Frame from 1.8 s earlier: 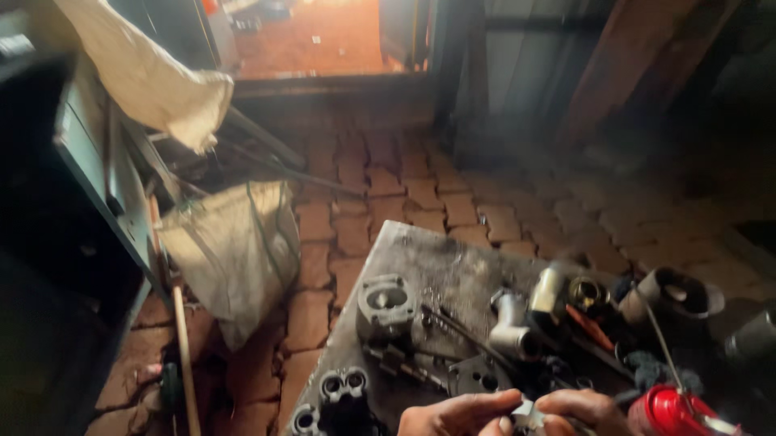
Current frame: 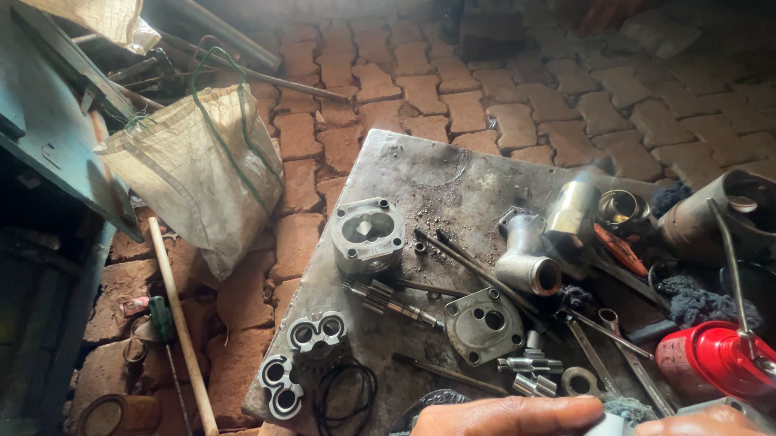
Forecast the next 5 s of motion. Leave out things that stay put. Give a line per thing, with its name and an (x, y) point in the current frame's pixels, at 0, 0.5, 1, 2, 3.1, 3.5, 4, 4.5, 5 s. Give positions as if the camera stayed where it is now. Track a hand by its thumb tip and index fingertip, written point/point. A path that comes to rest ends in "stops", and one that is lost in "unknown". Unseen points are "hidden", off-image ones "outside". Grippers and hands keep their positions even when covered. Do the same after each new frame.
figure-eight metal bearing block: (612, 428) (614, 433) (612, 433) outside outside outside outside outside (570, 435)
right hand: (629, 416)/(628, 394) (641, 418)/(638, 398) (646, 417)/(644, 399) (548, 435)/(555, 409) outside/(564, 433) (570, 433)/(551, 409) outside/(539, 383) outside/(525, 398) (599, 428)/(551, 379)

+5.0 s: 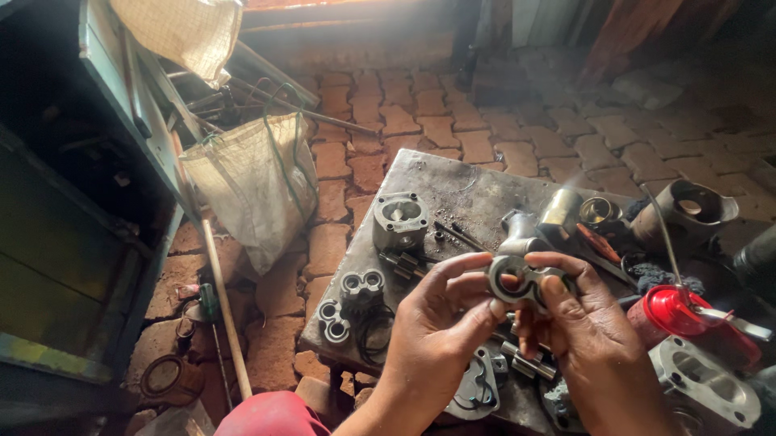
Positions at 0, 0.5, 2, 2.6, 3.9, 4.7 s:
figure-eight metal bearing block: (529, 285) (539, 285) (494, 293) (509, 363) (502, 378) (498, 354)
black rubber seal: (521, 288) (538, 287) hidden hidden (517, 386) (517, 378)
left hand: (498, 306)/(494, 261) (509, 311)/(506, 259) (477, 294)/(478, 257) (503, 345)/(521, 321) (502, 381)/(509, 354) (502, 371)/(509, 335)
right hand: (549, 287)/(524, 270) (540, 301)/(531, 271) (527, 319)/(510, 294) (544, 391)/(531, 336) (547, 410)/(539, 386) (549, 415)/(534, 374)

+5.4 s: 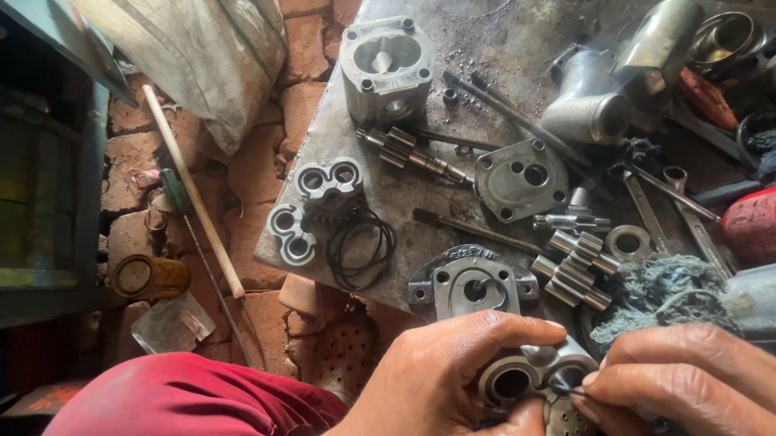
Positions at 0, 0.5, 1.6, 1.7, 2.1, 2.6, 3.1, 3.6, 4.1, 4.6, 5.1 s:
figure-eight metal bearing block: (537, 374) (539, 375) (528, 329) (531, 333) (525, 338) (523, 340) (519, 341) (521, 338) (524, 344) (528, 349) (522, 375)
black rubber seal: (560, 381) (544, 374) (536, 316) (537, 320) (539, 331) (541, 343) (537, 354) (532, 338) (545, 353) (559, 369) (559, 401)
left hand: (536, 411)/(546, 341) (549, 401)/(543, 327) (520, 339)/(528, 297) (536, 361)/(537, 297) (532, 377)/(526, 304) (527, 379)/(521, 312) (510, 371)/(520, 313) (526, 377)/(528, 309) (539, 381)/(541, 319) (551, 398)/(558, 332) outside/(579, 338)
right hand: (580, 398)/(597, 377) (583, 365)/(555, 331) (583, 379)/(582, 286) (581, 375)/(592, 288) (558, 378)/(562, 316) (574, 377)/(580, 358) (566, 391)/(573, 364) (552, 366)/(542, 330) (540, 360)/(552, 347) (558, 386)/(571, 370) (580, 423)/(585, 401)

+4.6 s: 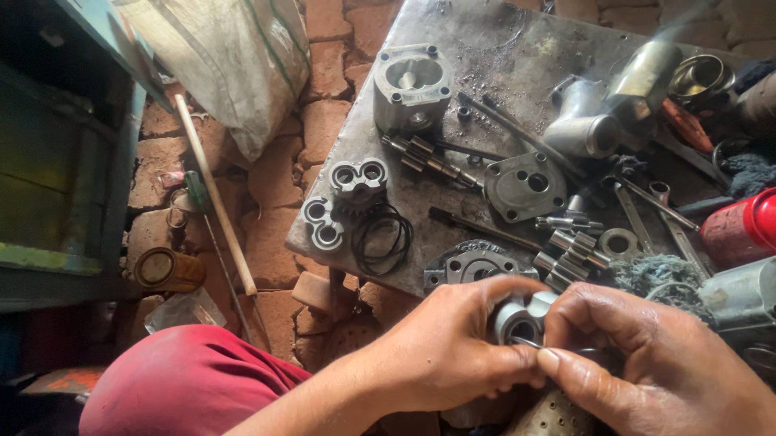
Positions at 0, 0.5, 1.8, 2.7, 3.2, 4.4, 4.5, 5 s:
figure-eight metal bearing block: (526, 321) (521, 338) (541, 335) (549, 320) (542, 316) (546, 298) (551, 286) (570, 310)
black rubber seal: (552, 349) (552, 369) hidden hidden hidden hidden hidden hidden
left hand: (545, 358)/(553, 309) (540, 392)/(570, 309) (528, 387)/(564, 280) (518, 370)/(585, 290) (548, 380)/(576, 281) (516, 296)/(514, 253) (531, 314)/(519, 263) (543, 330)/(555, 308)
right hand: (551, 363)/(562, 350) (569, 386)/(574, 371) (606, 306)/(599, 289) (555, 333)/(553, 309) (552, 334)/(550, 308) (528, 336)/(527, 268) (539, 329)/(549, 259) (547, 344)/(560, 283)

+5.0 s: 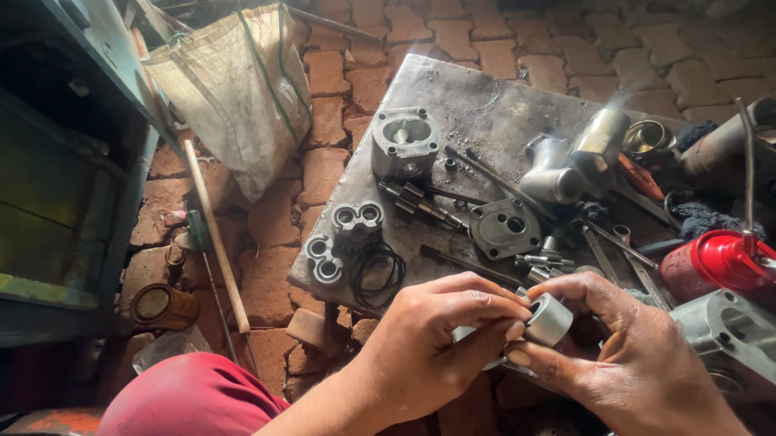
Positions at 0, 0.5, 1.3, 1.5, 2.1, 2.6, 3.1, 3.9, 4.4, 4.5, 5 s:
figure-eight metal bearing block: (537, 320) (530, 304) (471, 319) (471, 324) (478, 338) (478, 338) hidden hidden hidden hidden hidden
black rubber seal: hidden hidden hidden hidden (544, 282) hidden hidden (487, 278) (497, 279) (497, 276) (505, 282)
thin blue backup seal: hidden (485, 271) (445, 254) (448, 258) (481, 280) (509, 260) (561, 277) (560, 268) (560, 263) (562, 268) (576, 269)
left hand: (516, 336)/(524, 316) (462, 270)/(464, 271) (422, 244)/(433, 252) (424, 248)/(435, 254) (446, 260)/(459, 269) (471, 270)/(484, 271) (532, 310)/(513, 297) (524, 301)/(524, 290) (529, 315)/(534, 315) (526, 311)/(530, 310) (537, 324)/(527, 304)
right hand: (523, 358)/(533, 304) (523, 341)/(526, 291) (479, 351)/(479, 310) (484, 359)/(483, 305) (585, 264)/(529, 258) (535, 296)/(513, 300) (566, 265)/(519, 271) (580, 292)/(565, 288) (577, 314)/(569, 316) (570, 317)/(562, 318) (570, 311)/(558, 295)

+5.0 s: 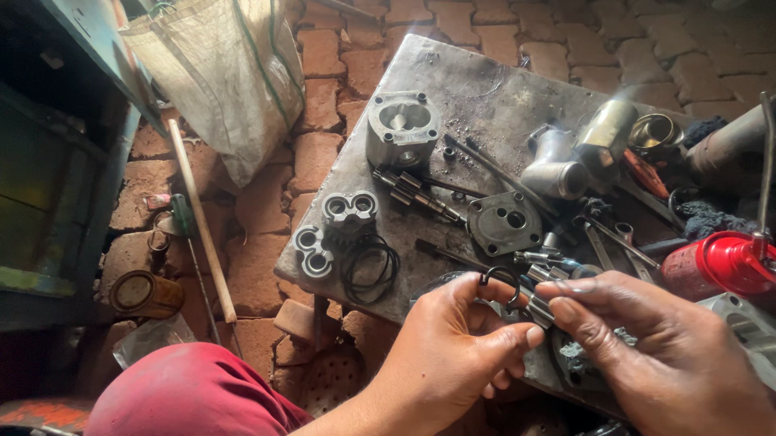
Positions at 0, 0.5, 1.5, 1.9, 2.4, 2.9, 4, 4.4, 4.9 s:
black rubber seal: (502, 286) (526, 305) (531, 300) (531, 300) (516, 294) (523, 299) (538, 301) (511, 282) (523, 307)
thin blue backup seal: (577, 274) (528, 286) (535, 291) (534, 296) (519, 288) (527, 287) (542, 297) (513, 281) (531, 305)
left hand: (534, 333)/(524, 310) (547, 359)/(545, 329) (541, 351)/(536, 307) (522, 313)/(535, 321) (515, 312)/(526, 311) (511, 307)/(520, 309) (521, 319)/(524, 312) (500, 291)/(511, 295) (505, 296)/(512, 290)
right hand: (568, 318)/(556, 300) (553, 335)/(558, 342) (559, 346)/(551, 321) (558, 345)/(554, 319) (552, 345)/(546, 310) (540, 346)/(546, 320) (538, 340)/(543, 326) (546, 325)/(544, 315) (551, 317)/(552, 301)

